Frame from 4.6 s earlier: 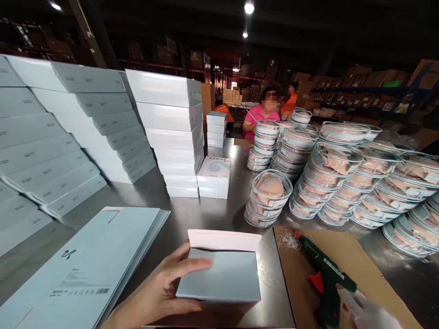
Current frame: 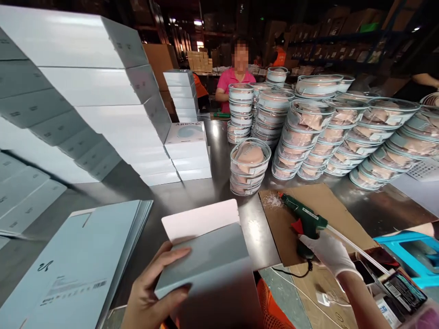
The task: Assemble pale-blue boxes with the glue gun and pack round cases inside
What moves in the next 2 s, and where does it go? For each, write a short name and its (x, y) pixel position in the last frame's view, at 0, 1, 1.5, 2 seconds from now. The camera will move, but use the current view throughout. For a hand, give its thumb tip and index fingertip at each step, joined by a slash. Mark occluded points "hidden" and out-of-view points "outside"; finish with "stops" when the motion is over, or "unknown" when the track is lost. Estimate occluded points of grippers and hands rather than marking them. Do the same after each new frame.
green hot glue gun: (307, 220) (299, 234) (292, 247) (290, 211)
pale-blue cardboard box: (208, 265) (219, 260) (220, 266) (227, 273)
left hand: (191, 277)/(188, 257) (213, 280)/(218, 253) (203, 275)/(201, 251) (213, 288)/(213, 261)

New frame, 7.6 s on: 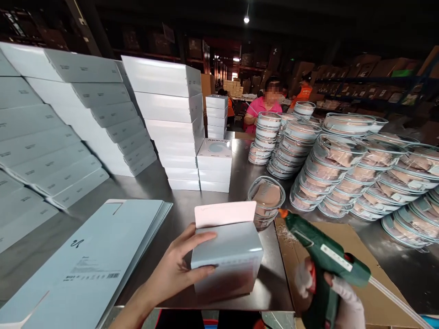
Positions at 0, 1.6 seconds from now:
left hand: (211, 264)/(217, 238) (185, 245)/(186, 226)

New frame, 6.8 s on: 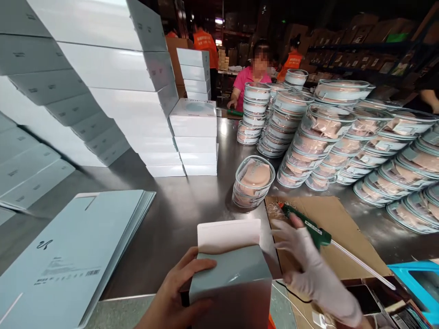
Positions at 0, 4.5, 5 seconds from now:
green hot glue gun: (310, 228) (274, 231) (320, 232)
pale-blue cardboard box: (230, 279) (218, 231) (210, 248)
left hand: (205, 300)/(208, 264) (214, 245)/(214, 222) (191, 280)/(200, 241)
right hand: (288, 274)/(289, 219) (260, 241)/(261, 246) (319, 229)/(309, 232)

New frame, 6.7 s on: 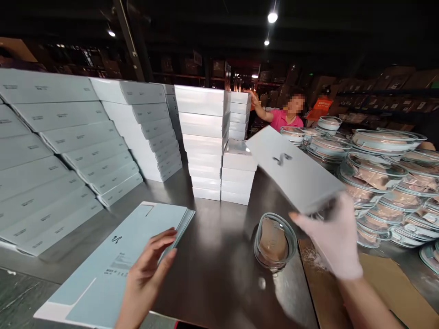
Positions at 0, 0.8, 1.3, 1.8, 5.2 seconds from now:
pale-blue cardboard box: (295, 171) (243, 143) stops
pale-blue cardboard box: (120, 256) (122, 260) (216, 305) outside outside
left hand: (171, 248)/(173, 241) (129, 229)/(103, 240) unknown
right hand: (290, 208)/(316, 181) (265, 241)/(258, 227) (264, 315)/(256, 279) outside outside/(319, 271)

